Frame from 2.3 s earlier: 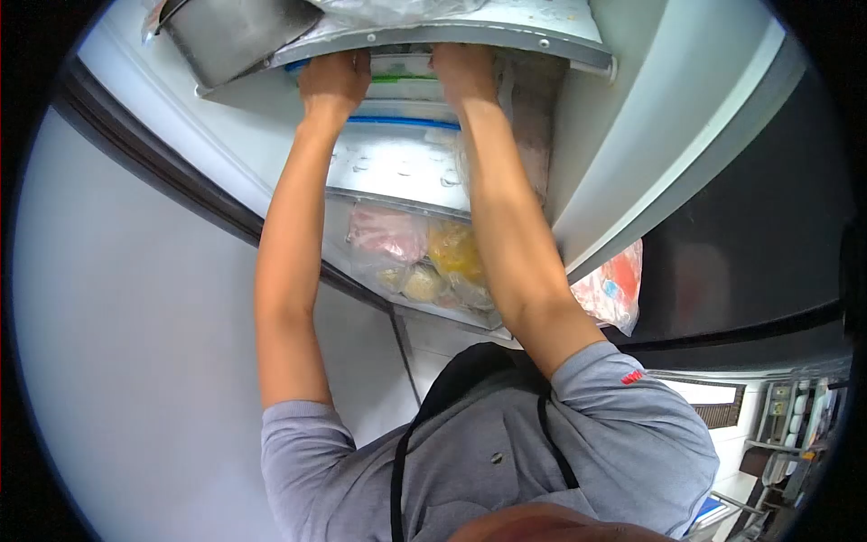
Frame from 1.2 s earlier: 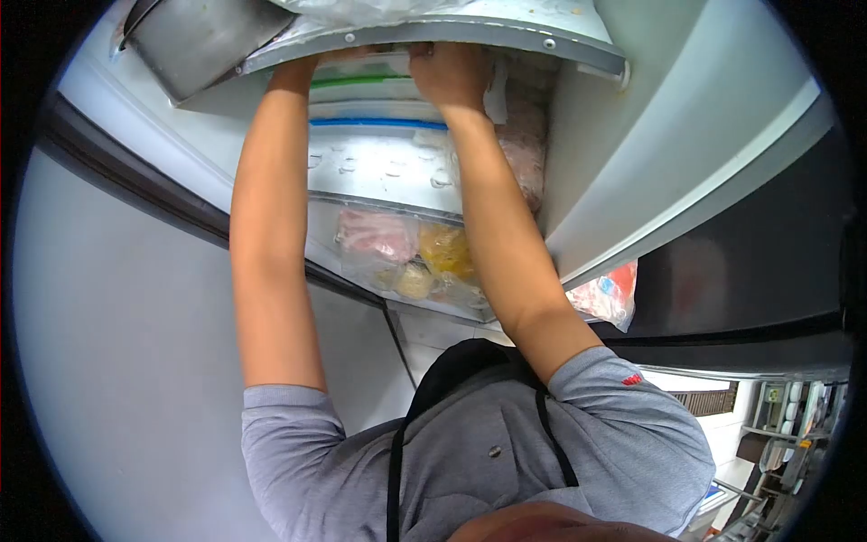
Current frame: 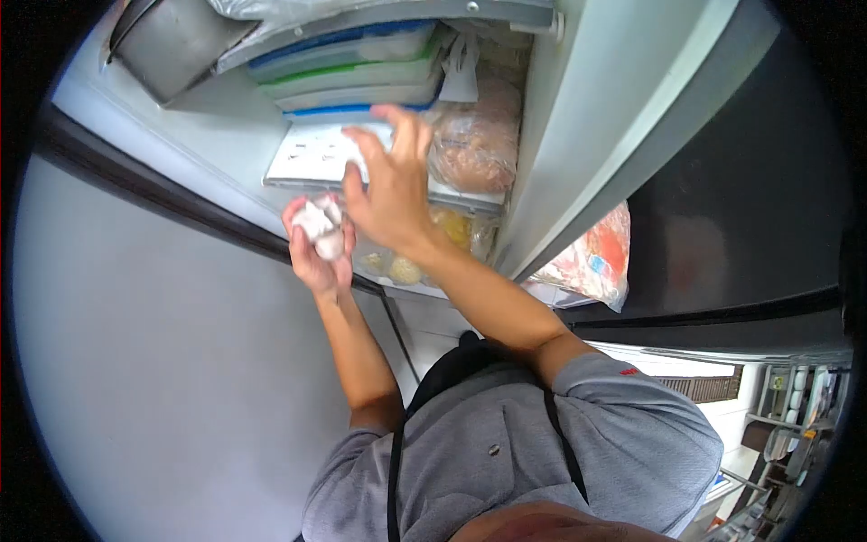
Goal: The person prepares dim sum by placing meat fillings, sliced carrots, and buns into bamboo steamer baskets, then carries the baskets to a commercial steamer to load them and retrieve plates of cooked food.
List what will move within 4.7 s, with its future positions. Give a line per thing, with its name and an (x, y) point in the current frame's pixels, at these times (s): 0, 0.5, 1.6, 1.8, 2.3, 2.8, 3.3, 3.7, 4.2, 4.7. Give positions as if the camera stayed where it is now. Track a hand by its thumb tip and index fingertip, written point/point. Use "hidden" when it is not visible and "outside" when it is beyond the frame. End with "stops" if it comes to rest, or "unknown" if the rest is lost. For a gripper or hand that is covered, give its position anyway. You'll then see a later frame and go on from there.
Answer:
freezer door: (664, 169) (633, 306) hidden hidden hidden hidden hidden hidden hidden hidden
white dumpling: (310, 220) outside (778, 390) (793, 412) (807, 401) (812, 387) (825, 377) (827, 361) stops
white dumpling: (329, 213) outside (776, 398) (789, 419) (803, 399) (809, 358) (830, 352) stops
white dumpling: (329, 245) outside (777, 400) (791, 416) (804, 397) (809, 358) hidden hidden hidden (832, 351)
left hand: (291, 229)/(303, 198) outside (785, 378)/(782, 394) (799, 403)/(792, 421) (808, 396)/(804, 398) (811, 357)/(809, 357) (830, 354)/(831, 352) (827, 357)/(828, 359) (833, 354)/(831, 354) (837, 350)/(830, 357)
right hand: (359, 163)/(355, 130) (525, 384)/(519, 382) (785, 408)/(794, 398) (789, 424)/(797, 419) (808, 404)/(807, 400) (813, 388)/(812, 386) (825, 375)/(825, 377) (826, 361)/(828, 362) (828, 361)/(830, 361) (832, 352)/(833, 353)

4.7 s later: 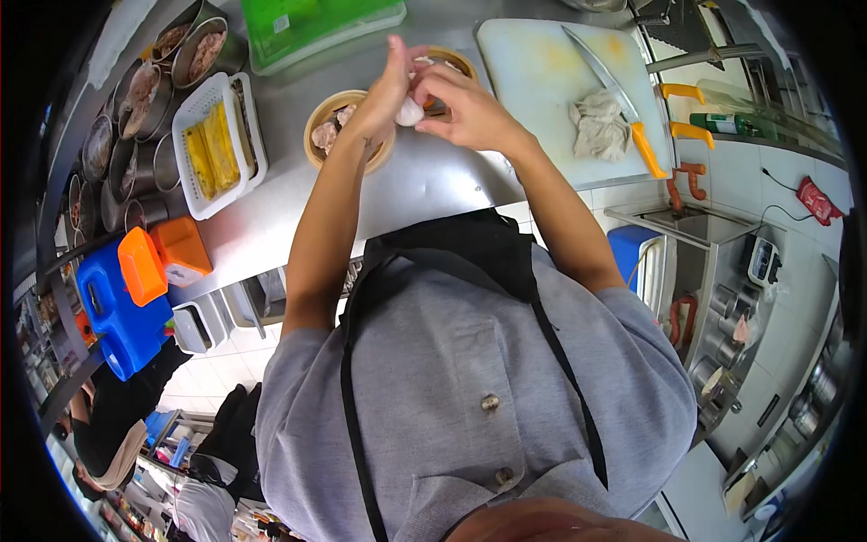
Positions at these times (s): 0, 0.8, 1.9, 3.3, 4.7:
white dumpling: (447, 74) (444, 75) (444, 75) (479, 78) (780, 137)
white dumpling: (420, 66) (420, 66) (420, 66) (441, 66) (775, 127)
white dumpling: (409, 112) (421, 95) (416, 85) (444, 92) (772, 133)
bamboo basket with carrot slices: (444, 79) (444, 79) (430, 84) (451, 85) (767, 134)
bamboo basket of raw meat dumplings: (347, 131) (347, 131) (359, 138) (415, 181) (754, 145)
left hand: (391, 37)/(432, 53) (348, 70)/(342, 64) (321, 125)/(322, 116) (317, 168)/(317, 166) (748, 67)/(744, 63)
right hand: (420, 121)/(424, 100) (414, 103)/(436, 91) (391, 120)/(410, 117) (456, 145)/(459, 148) (766, 145)/(767, 147)

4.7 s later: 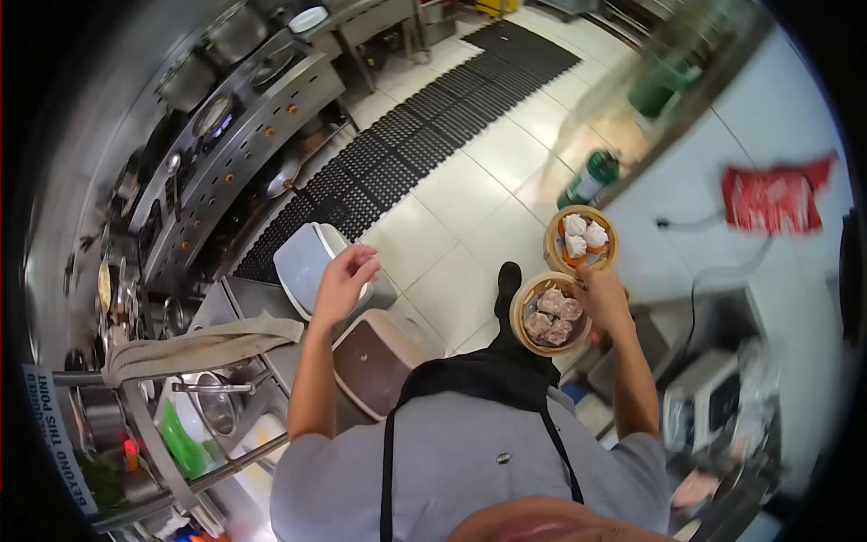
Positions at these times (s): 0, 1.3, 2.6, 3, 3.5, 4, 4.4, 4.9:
white dumpling: (596, 236) outside outside outside hidden hidden hidden hidden
white dumpling: (574, 225) outside outside outside hidden hidden hidden hidden
white dumpling: (576, 245) outside outside outside hidden hidden hidden hidden
bamboo basket with carrot slices: (581, 241) outside outside stops
bamboo basket of raw meat dumplings: (551, 314) outside outside stops
white plate: (308, 18) (308, 18) (308, 18) (308, 18) (307, 16) (306, 15) (302, 19) (326, 8)
left hand: (375, 262)/(376, 254) outside/(398, 0) outside outside (309, 21)/(313, 24) (306, 21)/(306, 24) (297, 23)/(294, 26) (321, 8)/(313, 16)
right hand: (575, 290)/(583, 285) outside outside outside outside outside outside outside

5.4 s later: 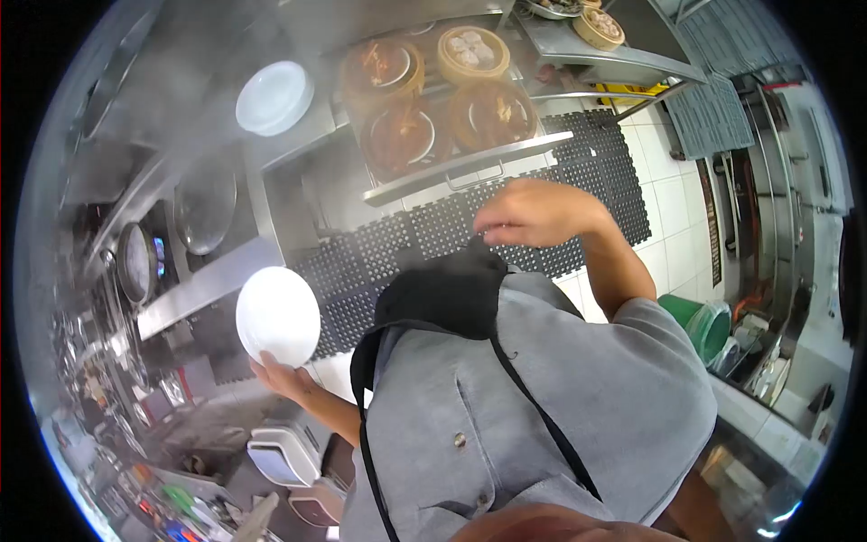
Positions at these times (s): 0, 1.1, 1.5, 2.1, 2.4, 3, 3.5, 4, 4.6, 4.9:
white plate: (278, 317) (289, 288) (294, 265) (290, 232) (287, 236) (295, 227) (298, 213) (316, 185) (325, 182) (327, 175)
left hand: (265, 353)/(254, 348) (261, 329)/(249, 326) (261, 304)/(251, 295) (256, 268)/(247, 262) (253, 273)/(246, 268) (259, 268)/(251, 262) (256, 256)/(248, 252) (268, 229)/(257, 228) (274, 229)/(263, 226) (275, 225)/(263, 222)
right hand: (491, 239)/(485, 231) (441, 97)/(448, 98) (424, 117)/(432, 103) (438, 97)/(447, 93) (528, 94)/(530, 100) (520, 95)/(530, 102) (523, 93)/(532, 100) (522, 94)/(534, 104) (518, 91)/(526, 101) (504, 67)/(504, 75)

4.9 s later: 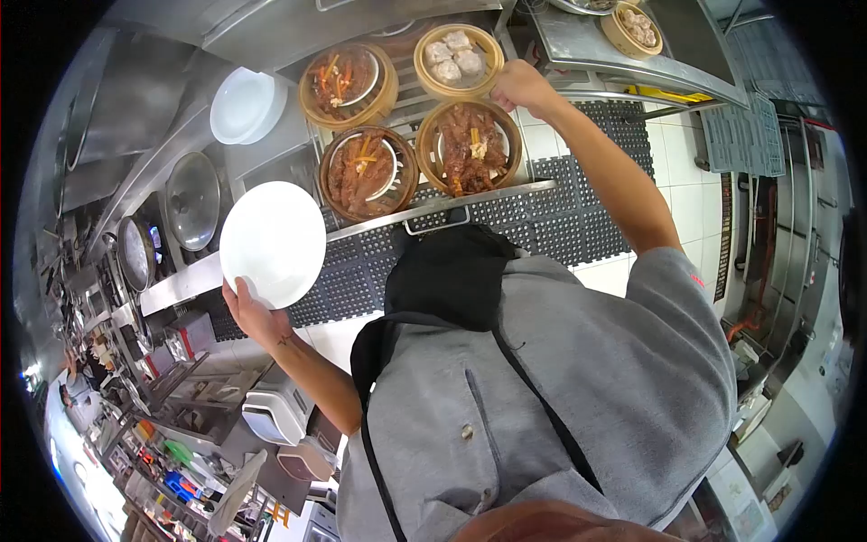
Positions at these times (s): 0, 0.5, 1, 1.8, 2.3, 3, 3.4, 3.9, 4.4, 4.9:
white plate: (272, 245) (266, 257) (261, 274) (240, 117) (247, 107) stops
left hand: (237, 280)/(230, 269) (234, 293)/(228, 282) (234, 309)/(227, 298) (224, 146)/(217, 136) (216, 138)/(210, 136) (378, 122)/(377, 114) (370, 132)/(367, 124) (439, 238)/(444, 222) (433, 237)/(444, 225) (412, 241)/(424, 234)
right hand: (492, 83)/(491, 93) (472, 80)/(475, 79) (397, 122)/(399, 118) (525, 131)/(529, 131) (517, 139)/(529, 148) (509, 131)/(527, 143) (506, 128)/(524, 139) (508, 130)/(528, 142) (510, 134)/(528, 151) (488, 58)/(500, 62)

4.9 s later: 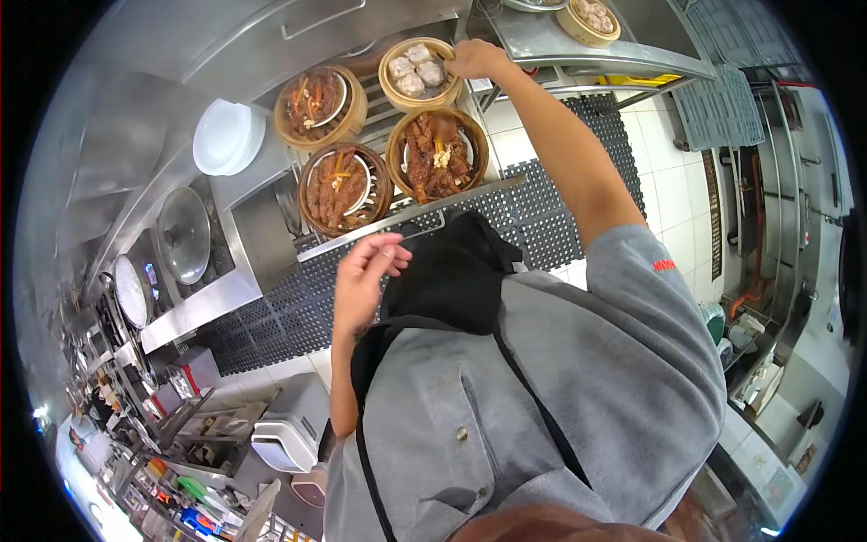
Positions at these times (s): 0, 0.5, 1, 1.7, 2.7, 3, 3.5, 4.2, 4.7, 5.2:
bamboo basket of steamed dumplings: (420, 75) (431, 65) (428, 63) (424, 72) (401, 86) (266, 212) (210, 132) stops
brass stove knob: hidden hidden hidden hidden hidden hidden hidden (172, 352) (179, 328) (179, 333)
left hand: (389, 248)/(401, 240) (391, 111)/(384, 109) (384, 91)/(390, 92) (388, 84)/(393, 97) (360, 111)/(353, 135) (234, 234)/(243, 254) (198, 151)/(200, 162) (185, 350)/(189, 347) (179, 326)/(183, 325) (181, 327)/(180, 328)
right hand: (448, 66)/(460, 68) (479, 64)/(478, 71) (452, 87)/(436, 53) (565, 115)/(565, 111) (535, 85)/(529, 86) (473, 122)/(468, 121) (499, 189)/(496, 189) (206, 323)/(203, 314) (213, 325)/(214, 315) (210, 325)/(210, 315)

